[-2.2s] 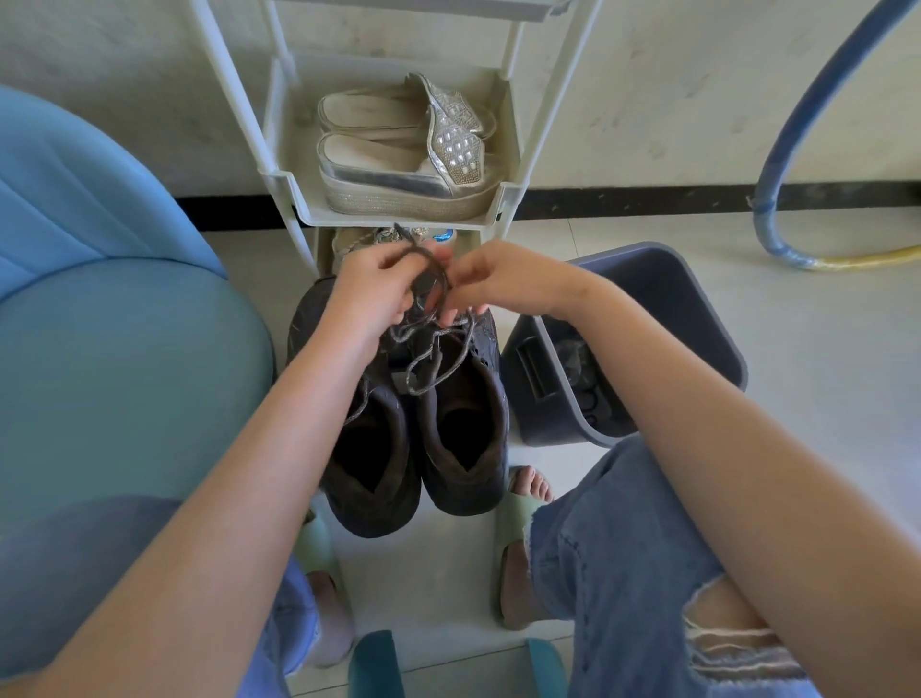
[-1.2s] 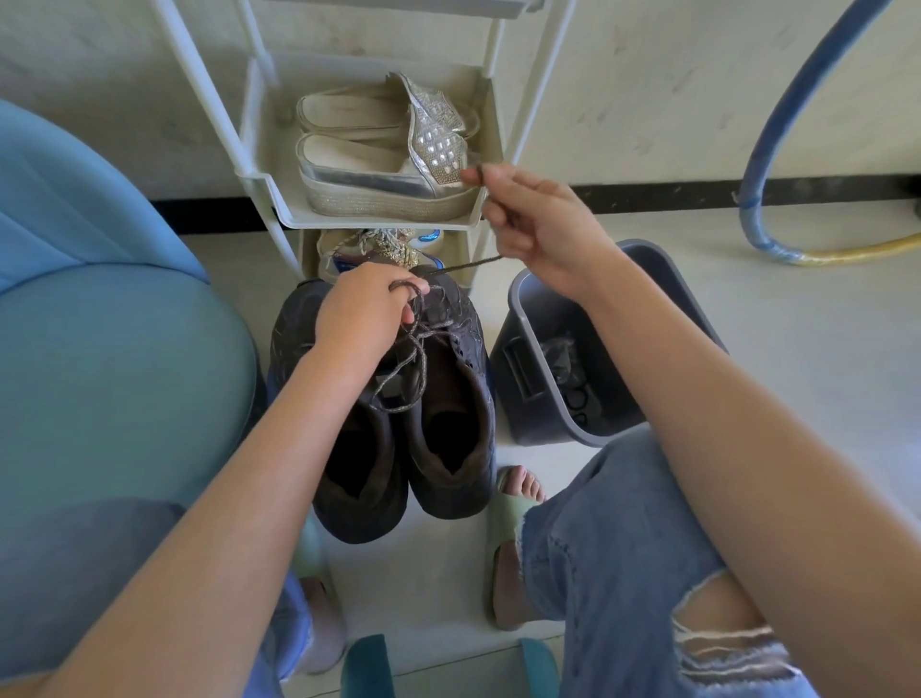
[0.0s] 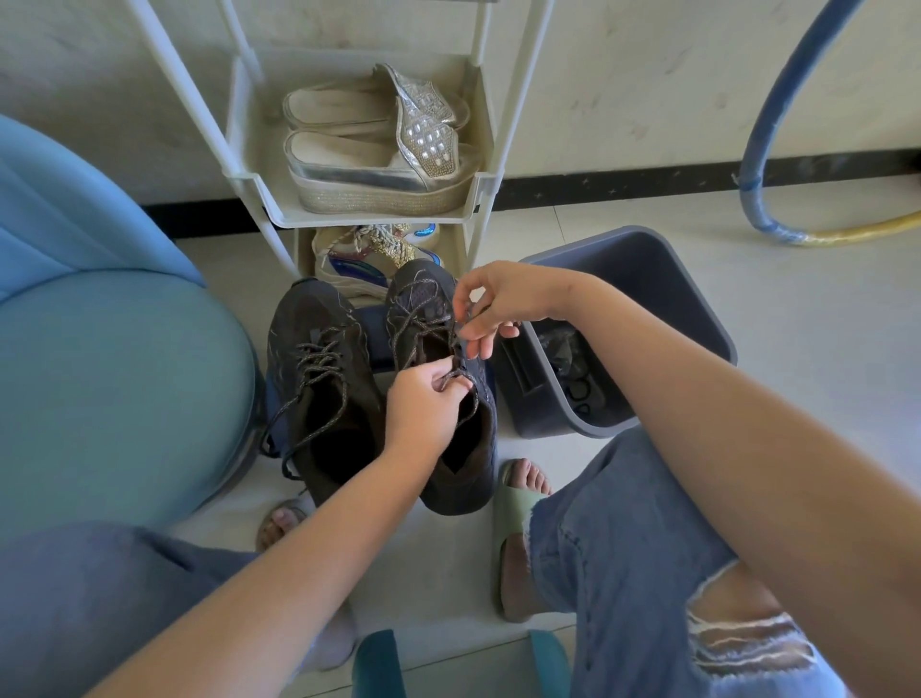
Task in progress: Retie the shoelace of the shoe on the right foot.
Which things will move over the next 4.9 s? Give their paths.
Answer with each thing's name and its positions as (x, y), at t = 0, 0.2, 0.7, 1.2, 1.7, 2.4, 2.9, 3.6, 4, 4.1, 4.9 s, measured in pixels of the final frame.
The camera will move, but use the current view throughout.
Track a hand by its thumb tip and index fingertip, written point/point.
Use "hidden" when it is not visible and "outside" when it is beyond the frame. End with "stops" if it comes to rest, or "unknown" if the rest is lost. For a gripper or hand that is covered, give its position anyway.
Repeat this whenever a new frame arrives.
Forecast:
dark grey shoelace: (452, 345) (452, 350) (450, 351) (449, 353) (446, 356) (445, 351) (449, 354) (461, 366) stops
left hand: (468, 377)/(455, 357) (468, 383)/(454, 362) (467, 380)/(456, 359) (465, 379)/(457, 356) (463, 379)/(456, 357) (443, 375)/(454, 364) (450, 374)/(464, 360) (474, 395)/(457, 417) (473, 389)/(476, 401) (480, 390)/(473, 408) (478, 388)/(463, 422)
right hand: (465, 332)/(464, 329) (464, 332)/(463, 335) (460, 337)/(463, 345) (457, 342)/(460, 348) (451, 349)/(459, 354) (458, 360)/(481, 369) (462, 363)/(489, 374) (521, 453)/(534, 451) (452, 357)/(492, 377) (459, 358)/(492, 373) (452, 357)/(490, 370)

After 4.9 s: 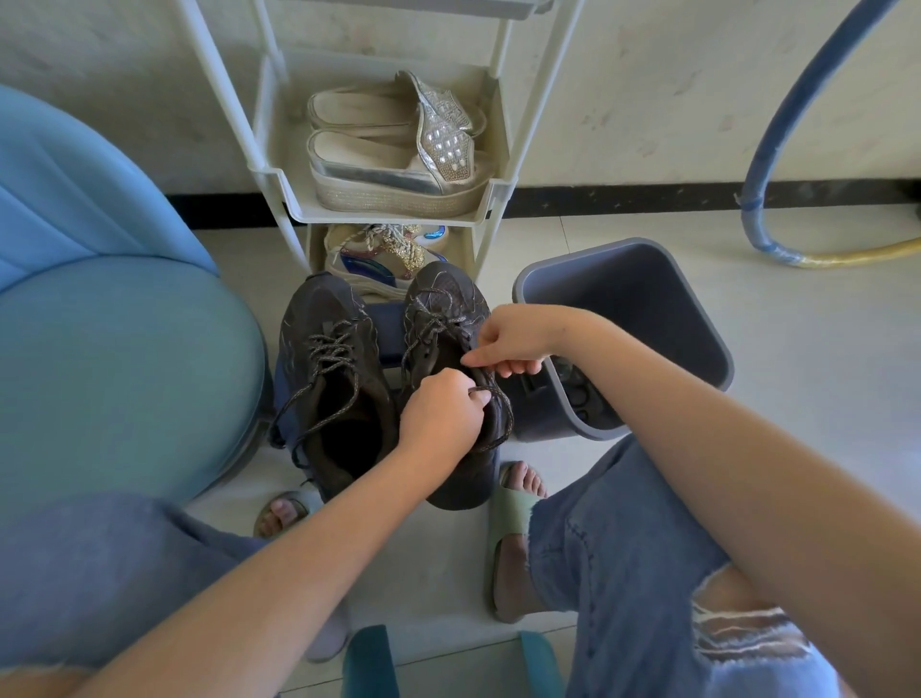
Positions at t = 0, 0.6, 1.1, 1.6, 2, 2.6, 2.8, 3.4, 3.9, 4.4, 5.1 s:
dark grey shoelace: (466, 366) (463, 368) (456, 354) (434, 294) (446, 307) (422, 294) (420, 272) (442, 314) (444, 316) (445, 318) (451, 336)
left hand: (484, 385)/(470, 416) (480, 385)/(473, 410) (484, 388)/(483, 407) (434, 164)/(457, 180) (414, 261)/(456, 211) (395, 170)/(405, 112) (423, 150)/(406, 109) (436, 238)/(427, 125) (450, 263)/(435, 155) (442, 273)/(437, 272) (448, 316)/(455, 315)
right hand: (461, 353)/(497, 367) (471, 368)/(503, 378) (496, 390)/(522, 389) (426, 267)/(419, 258) (459, 219)/(438, 250) (431, 252)/(419, 257) (409, 286)/(395, 266) (428, 238)/(433, 210) (434, 259)/(436, 219) (445, 266)/(458, 289) (456, 333)/(477, 331)

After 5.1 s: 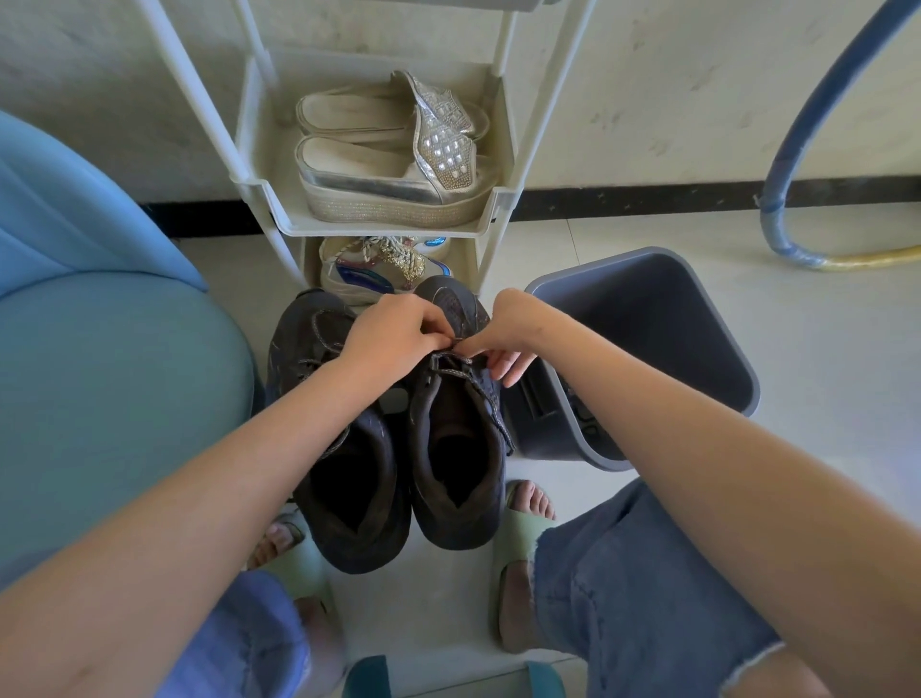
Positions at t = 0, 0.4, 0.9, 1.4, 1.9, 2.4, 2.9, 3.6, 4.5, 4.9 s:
dark grey shoelace: (452, 360) (463, 360) (468, 363) (461, 343) (449, 351) (463, 345) (471, 336) (461, 354) (465, 346) (460, 355)
left hand: (449, 339)/(457, 337) (456, 341)/(460, 349) (459, 341)/(465, 342) (428, 291)/(430, 283) (408, 351)/(400, 340) (432, 348)/(395, 372) (447, 371)/(395, 360) (452, 383)/(412, 320) (434, 381)/(420, 327) (447, 397)/(427, 346)
right hand: (457, 356)/(480, 353) (482, 351)/(481, 354) (478, 344)/(476, 352) (505, 245)/(498, 259) (471, 331)/(488, 352) (464, 261)/(469, 282) (499, 166)/(519, 198) (476, 350)/(507, 351) (514, 249)/(525, 240) (472, 337)/(470, 330)

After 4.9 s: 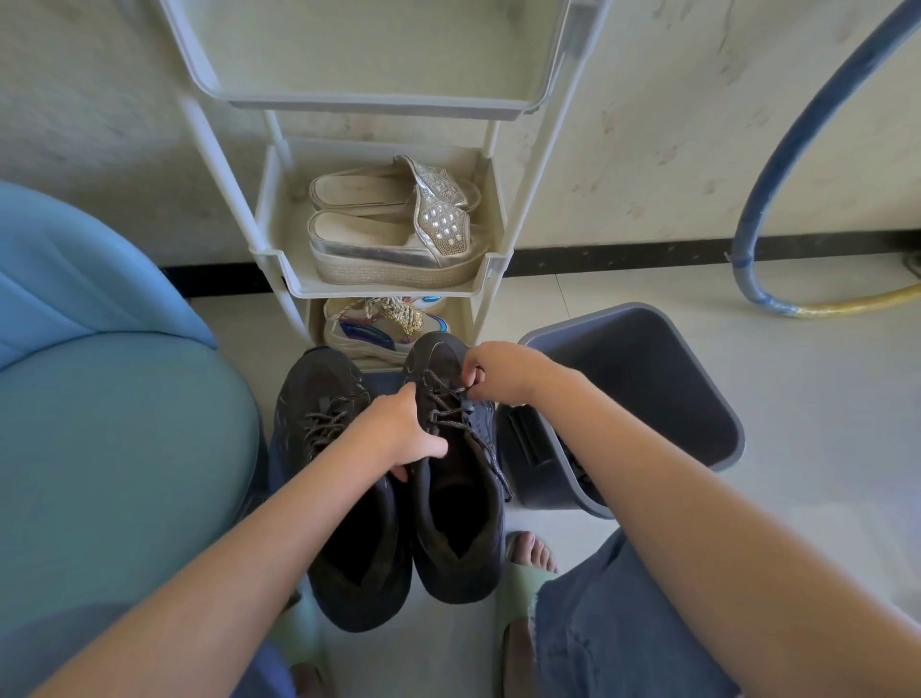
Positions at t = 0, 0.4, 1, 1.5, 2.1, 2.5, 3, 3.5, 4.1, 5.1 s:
dark grey shoelace: (458, 406) (456, 406) (452, 413) (452, 409) (453, 409) (438, 413) stops
left hand: (447, 447)/(427, 398) (427, 436)/(416, 385) (428, 441)/(427, 428) (446, 441)/(411, 401) (432, 428)/(409, 397) (420, 413)/(409, 400) (420, 415)/(409, 397) (416, 414)/(405, 399) (417, 414)/(404, 401) (425, 417)/(408, 397)
right hand: (469, 388)/(467, 381) (491, 389)/(493, 387) (458, 408)/(479, 413) (470, 340)/(476, 362) (448, 352)/(437, 359) (438, 382)/(435, 392) (437, 412)/(436, 404) (439, 408)/(433, 406) (432, 417)/(426, 411) (441, 408)/(428, 409)

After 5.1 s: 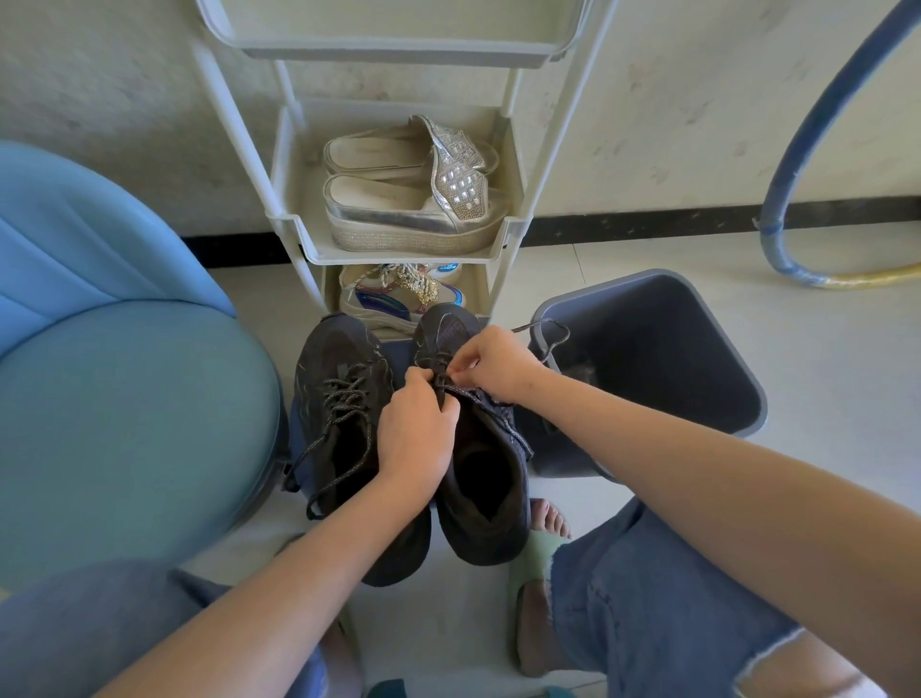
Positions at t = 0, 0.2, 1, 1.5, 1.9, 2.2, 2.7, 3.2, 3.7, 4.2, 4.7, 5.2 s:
dark grey shoelace: (449, 380) (448, 377) (447, 372) (460, 376) (441, 365) (447, 374) (450, 372) (446, 371) (449, 356) (446, 371) (474, 382) (480, 383)
left hand: (444, 382)/(426, 363) (454, 388)/(433, 369) (276, 228)/(291, 235) (443, 366)/(426, 382) (315, 243)/(338, 259) (405, 290)/(381, 281) (430, 359)/(414, 371) (434, 232)/(458, 251) (438, 281)/(455, 256) (383, 220)/(390, 220) (473, 363)/(487, 359) (483, 365)/(489, 366)
right hand: (459, 375)/(446, 376) (455, 378)/(448, 375) (510, 335)/(498, 337) (491, 368)/(502, 382) (472, 378)/(492, 393) (469, 374)/(498, 395) (470, 369)/(495, 394) (477, 318)/(476, 338) (454, 304)/(445, 310) (492, 288)/(489, 297) (470, 399)/(488, 401) (484, 389)/(488, 388)

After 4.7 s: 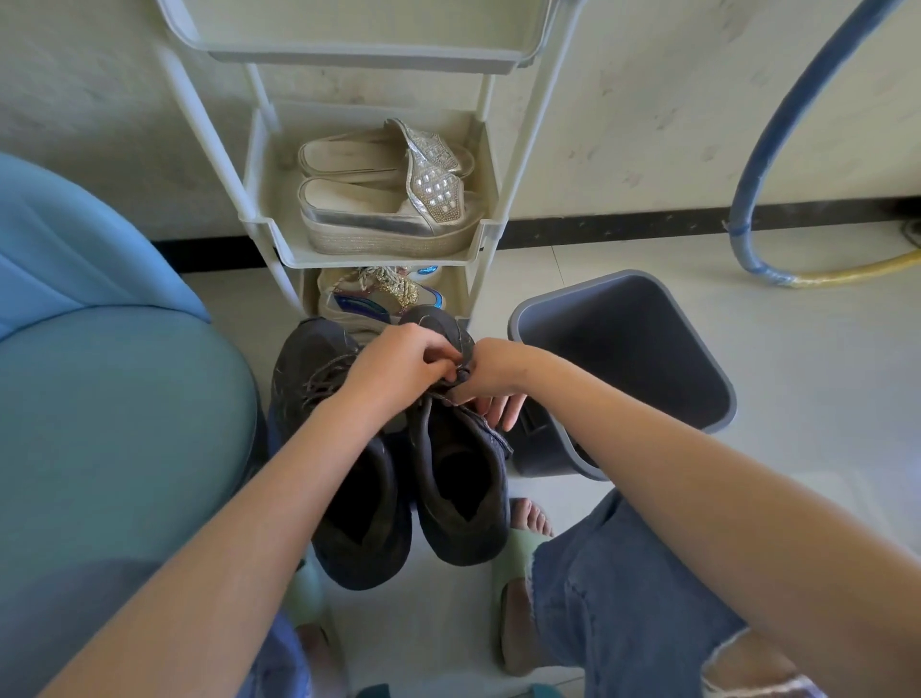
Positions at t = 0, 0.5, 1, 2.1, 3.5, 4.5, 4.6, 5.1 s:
left hand: (450, 364)/(464, 360) (460, 365)/(467, 366) (458, 338)/(454, 339) (472, 393)/(474, 412) (468, 408)/(470, 387) (468, 407)/(475, 413) stops
right hand: (448, 400)/(467, 402) (462, 389)/(466, 389) (467, 363)/(468, 366) (458, 374)/(464, 369) (463, 371)/(472, 369) (465, 375)/(465, 375) (466, 379)/(464, 378) (456, 383)/(482, 395)

